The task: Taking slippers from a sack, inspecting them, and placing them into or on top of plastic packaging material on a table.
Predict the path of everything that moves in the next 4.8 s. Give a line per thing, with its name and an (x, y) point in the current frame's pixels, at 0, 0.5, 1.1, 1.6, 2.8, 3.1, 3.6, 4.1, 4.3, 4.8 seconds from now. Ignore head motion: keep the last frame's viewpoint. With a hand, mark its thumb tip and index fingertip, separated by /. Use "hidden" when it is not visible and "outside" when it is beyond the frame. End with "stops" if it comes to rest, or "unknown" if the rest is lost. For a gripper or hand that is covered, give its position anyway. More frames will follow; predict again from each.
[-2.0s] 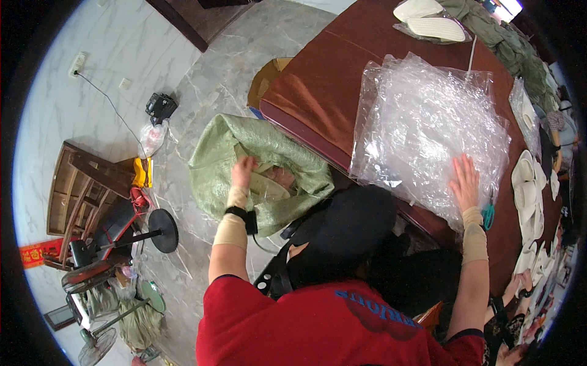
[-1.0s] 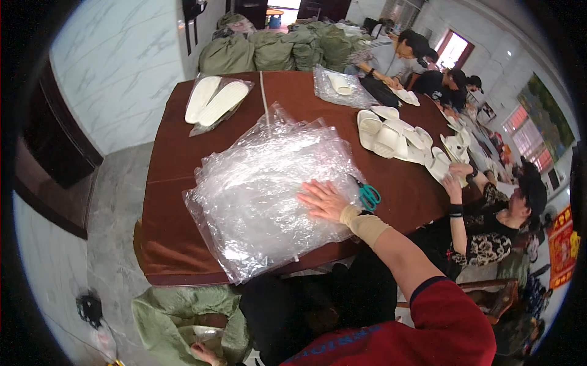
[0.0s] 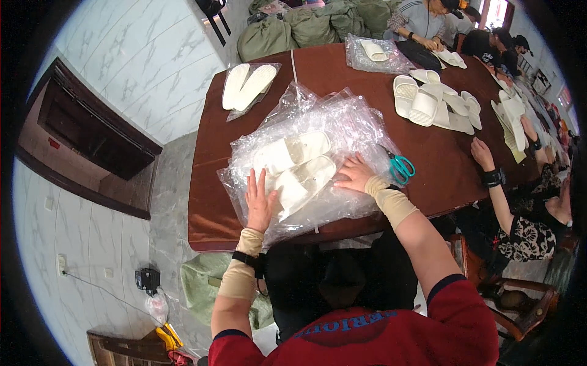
pair of white slippers: (293, 171) (298, 175) (298, 175) (298, 175) (327, 179) (409, 137) hidden hidden hidden hidden
clear plastic bag: (295, 176) (302, 177) (312, 177) (314, 174) (323, 178) (312, 181) hidden hidden hidden hidden
left hand: (278, 193)/(267, 172) (275, 198)/(261, 180) (281, 197)/(271, 179) (282, 197)/(271, 180) (287, 195)/(277, 177) (285, 197)/(275, 180) (283, 198)/(273, 183) (219, 241)/(221, 234) (237, 293)/(239, 292) (268, 301)/(267, 297)
right hand: (338, 185)/(336, 169) (345, 160)/(347, 154) (355, 137)/(357, 130) (356, 136)/(359, 125) (366, 175)/(357, 147) (447, 131)/(444, 118) (365, 159)/(359, 135) (360, 174)/(352, 155) stops

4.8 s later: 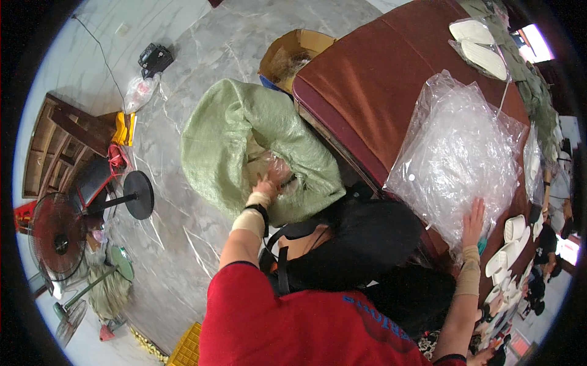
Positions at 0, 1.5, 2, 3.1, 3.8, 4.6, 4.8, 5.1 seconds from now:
pair of white slippers: hidden (444, 181) (465, 181) (455, 176) (518, 244) hidden hidden hidden
clear plastic bag: (268, 170) (445, 190) (453, 171) (453, 178) (467, 182) hidden hidden hidden
left hand: (269, 188)/(270, 182) (430, 145)/(434, 125) (513, 177)/(513, 171) (434, 148)/(447, 127) (429, 142)/(440, 123) (412, 106)/(415, 101) (309, 94)/(318, 92) (262, 160)/(261, 154)
right hand: (464, 212)/(475, 196) (454, 201)/(467, 184) (458, 204)/(467, 189) (473, 198)/(480, 189) (520, 257)/(519, 255) (451, 210)/(465, 192) (456, 213)/(470, 195) (457, 212)/(470, 195)

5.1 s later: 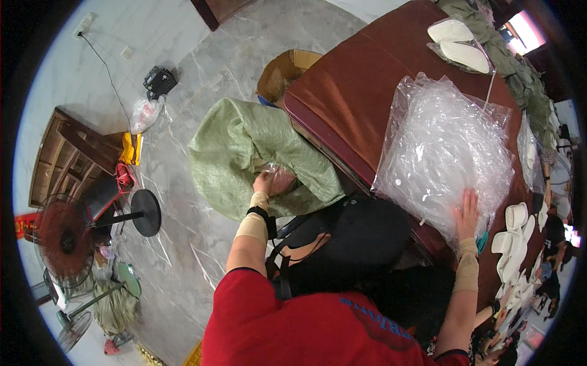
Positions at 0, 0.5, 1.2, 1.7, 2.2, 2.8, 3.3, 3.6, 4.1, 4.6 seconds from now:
white slipper with bumpy insole: hidden hidden (303, 175) (488, 169) (463, 172) (510, 200) (466, 174) (487, 187) (475, 197) (476, 211)
white slipper with bumpy insole: hidden hidden (268, 203) (498, 126) (474, 203) (512, 224) (455, 219) (464, 223) (456, 217) (453, 203)
clear plastic bag: hidden hidden (276, 178) (488, 136) (445, 167) (495, 179) (429, 180) (482, 211) (436, 183) (451, 157)
left hand: (273, 172)/(272, 167) (275, 159)/(267, 147) (229, 158)/(242, 147) (458, 119)/(468, 120) (452, 132)/(441, 112) (553, 219)/(550, 226) (430, 160)/(429, 142) (516, 176)/(522, 176) (435, 163)/(443, 152) (480, 133)/(472, 113)

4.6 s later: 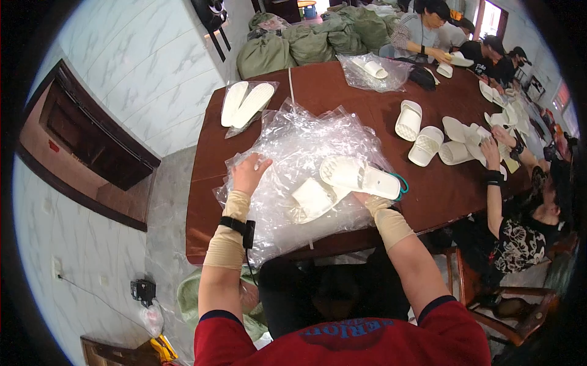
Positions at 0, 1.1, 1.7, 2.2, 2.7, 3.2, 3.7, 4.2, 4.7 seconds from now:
white slipper with bumpy insole: (360, 178) (338, 173) (321, 194) (325, 189) (324, 204) (335, 204) (335, 212) (342, 219) (350, 166)
white slipper with bumpy insole: (317, 199) (317, 199) (317, 199) (317, 199) (317, 199) (317, 199) (297, 226) (301, 229) (309, 123)
clear plastic bag: (289, 188) (301, 184) hidden hidden hidden hidden hidden hidden hidden
left hand: (269, 160)/(257, 155) (274, 209)/(261, 188) (273, 213)/(261, 190) (276, 188)/(273, 165) (281, 194)/(276, 171) (288, 196)/(276, 173) unknown
right hand: (349, 181)/(356, 163) (364, 162)/(364, 151) (335, 196)/(325, 183) (341, 184)/(331, 171) (326, 197)/(309, 183) (338, 196)/(331, 186) (329, 207)/(317, 200) (337, 209)/(328, 200) (361, 164)/(358, 147)

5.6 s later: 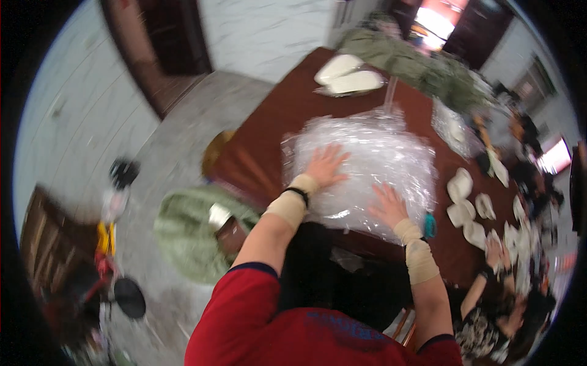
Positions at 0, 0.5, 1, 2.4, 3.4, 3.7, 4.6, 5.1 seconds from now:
white slipper: hidden hidden hidden (371, 166) (372, 171) (370, 169) (484, 175) (397, 174)
white slipper: hidden hidden hidden (351, 200) (366, 206) (370, 207) (464, 204) (383, 197)
clear plastic bag: hidden hidden (224, 220) (359, 187) (364, 193) (365, 192) (366, 188) hidden
left hand: (348, 176)/(348, 153) (226, 182)/(230, 178) (231, 219)/(225, 209) (304, 184)/(299, 162) unknown
right hand: (373, 210)/(376, 184) (373, 216)/(376, 192) (368, 219)/(373, 194) (370, 207)/(368, 193) (397, 194)/(398, 192) (405, 189)/(410, 185) (494, 209)/(496, 206) (429, 217)/(434, 211)

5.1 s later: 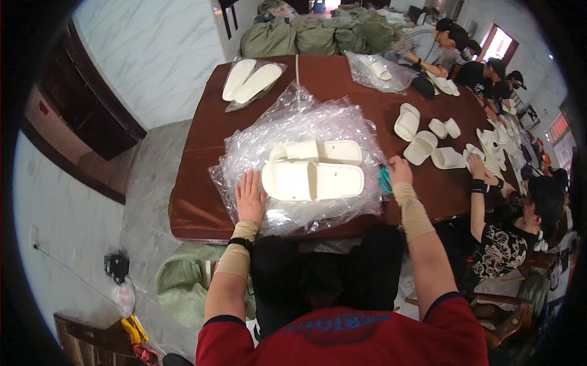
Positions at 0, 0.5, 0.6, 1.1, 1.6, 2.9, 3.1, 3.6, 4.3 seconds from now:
white slipper: (316, 153) (316, 153) (316, 153) (316, 153) (316, 153) (360, 160) (330, 161) (410, 97) hidden
white slipper: (313, 181) (313, 181) (313, 181) (313, 181) (313, 181) (307, 159) (303, 161) (405, 81) hidden
teal-handled scissors: (385, 179) (393, 171) (390, 171) (347, 177) (372, 159) (385, 183) stops
left hand: (263, 192)/(256, 172) (309, 177)/(308, 165) (311, 178)/(310, 168) (310, 155)/(309, 155) (247, 137)/(253, 137) (279, 180)/(272, 162) (282, 181)/(276, 162) (259, 176)/(258, 163) (152, 237)/(154, 236)
right hand: (386, 168)/(389, 160) (389, 179)/(397, 165) (382, 177)/(390, 162) (345, 186)/(354, 162) (370, 164)/(377, 152) (384, 172)/(376, 166) (344, 170)/(335, 170) (413, 117)/(410, 102) (339, 190)/(329, 171)

